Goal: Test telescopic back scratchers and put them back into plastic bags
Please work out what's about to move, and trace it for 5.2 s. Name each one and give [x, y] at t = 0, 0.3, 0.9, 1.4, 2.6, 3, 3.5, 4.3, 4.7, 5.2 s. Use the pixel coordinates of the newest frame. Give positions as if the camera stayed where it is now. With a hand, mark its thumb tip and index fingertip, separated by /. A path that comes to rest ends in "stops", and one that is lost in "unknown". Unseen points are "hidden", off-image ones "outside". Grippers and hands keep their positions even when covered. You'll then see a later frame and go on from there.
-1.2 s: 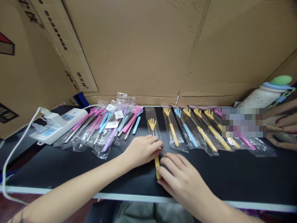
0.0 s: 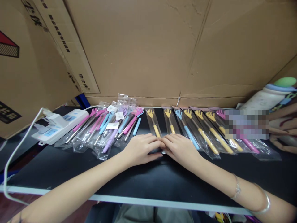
yellow telescopic back scratcher: [155, 128] [157, 125] [158, 124] [167, 113] [157, 137] [158, 138] [157, 138] [162, 140] stops
clear plastic bag: [155, 128] [157, 125] [156, 122] [166, 113] [157, 145] [157, 146] [156, 147] [163, 149] stops
left hand: [161, 153]/[162, 147] [157, 144]/[161, 137] [162, 130]/[162, 131] [167, 91]/[163, 88] [157, 112]/[158, 115] [158, 115]/[158, 115] [159, 116]/[156, 112] [160, 115]/[160, 111] [161, 113]/[160, 114] [161, 114]/[157, 118]
right hand: [162, 145]/[161, 142] [165, 141]/[164, 139] [169, 136]/[165, 133] [173, 85]/[174, 80] [161, 113]/[161, 113] [160, 114]/[161, 113] [160, 115]/[163, 111] [157, 112]/[163, 116] [159, 113]/[162, 115] [159, 113]/[160, 118]

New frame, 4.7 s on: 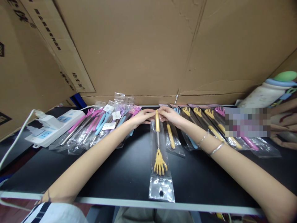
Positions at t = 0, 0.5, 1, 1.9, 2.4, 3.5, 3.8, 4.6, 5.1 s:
yellow telescopic back scratcher: [158, 139] [158, 140] [158, 140] [153, 113] [148, 101] [158, 154] stops
clear plastic bag: [159, 148] [160, 149] [160, 150] [158, 118] [148, 101] [158, 154] stops
small white paper label: [116, 115] [116, 115] [116, 115] [116, 115] [116, 115] [116, 115] [116, 115] [131, 103] [159, 109]
left hand: [158, 112]/[157, 113] [158, 112]/[155, 116] [157, 112]/[157, 117] [137, 91]/[137, 91] [122, 96]/[119, 95] [142, 137]/[143, 132] [122, 111]/[120, 109] [135, 104]/[135, 102] [158, 113]/[159, 114]
right hand: [156, 111]/[159, 114] [156, 111]/[158, 116] [156, 112]/[158, 116] [159, 117]/[158, 122] [175, 103]/[173, 102] [159, 120]/[158, 119] [160, 118]/[158, 119] [161, 118]/[159, 118] [163, 104]/[157, 106]

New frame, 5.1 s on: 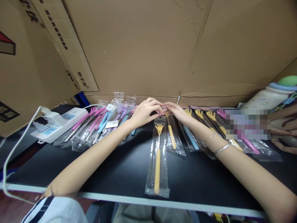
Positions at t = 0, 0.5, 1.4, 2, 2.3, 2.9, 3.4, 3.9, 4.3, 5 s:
small white paper label: [161, 110] [155, 112] [163, 111] [167, 108] [169, 108] [161, 115] [161, 111] [161, 111] [161, 114] [160, 114]
left hand: [161, 114]/[161, 115] [159, 113]/[159, 112] [158, 117]/[159, 112] [157, 121]/[158, 119] [156, 115]/[156, 115] [156, 113]/[157, 112] [156, 111]/[157, 111] [156, 111]/[159, 110] [156, 111]/[158, 110] [155, 113]/[156, 111]
right hand: [166, 105]/[159, 107] [160, 112]/[160, 112] [163, 112]/[165, 110] [166, 108]/[167, 106] [167, 109]/[171, 107] [161, 116]/[162, 114] [161, 111]/[164, 110] [161, 112]/[164, 110] [161, 114]/[163, 113] [161, 114]/[161, 112]

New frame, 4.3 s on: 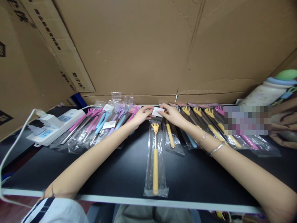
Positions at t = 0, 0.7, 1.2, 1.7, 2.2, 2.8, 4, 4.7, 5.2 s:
small white paper label: [158, 112] [157, 113] [156, 116] [156, 117] stops

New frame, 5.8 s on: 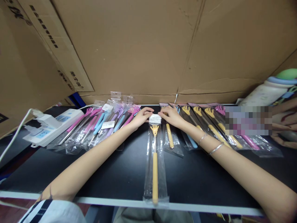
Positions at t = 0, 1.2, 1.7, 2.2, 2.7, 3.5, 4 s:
yellow telescopic back scratcher: [155, 155] [155, 155] [155, 155] [155, 155] [155, 156] [154, 161] [148, 159]
clear plastic bag: [155, 155] [155, 156] [151, 178] [151, 178] [152, 163] [152, 170] [145, 168]
small white paper label: [155, 118] [156, 119] [154, 120] [154, 120] [154, 120] [155, 126] hidden
left hand: [153, 113]/[154, 112] [154, 115]/[160, 111] [165, 151]/[169, 155] [144, 219]/[152, 216] [139, 204]/[151, 198] [146, 217]/[153, 213] [131, 199]/[135, 191]
right hand: [158, 113]/[161, 117] [159, 115]/[160, 116] [157, 115]/[156, 116] [181, 209]/[169, 205] [172, 212]/[158, 199] outside/[155, 222] [158, 211]/[148, 207]

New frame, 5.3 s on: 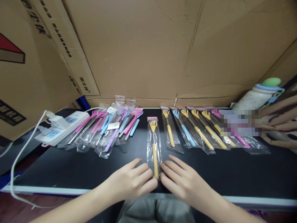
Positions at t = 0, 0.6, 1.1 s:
yellow telescopic back scratcher: [154, 146] [155, 127] [157, 125]
clear plastic bag: [154, 146] [155, 127] [157, 125]
small white paper label: [152, 118] [153, 108] [156, 107]
left hand: [152, 177]/[149, 181] [154, 144]/[152, 149] [154, 143]/[154, 145]
right hand: [167, 175]/[163, 176] [163, 145]/[164, 148] [166, 142]/[165, 144]

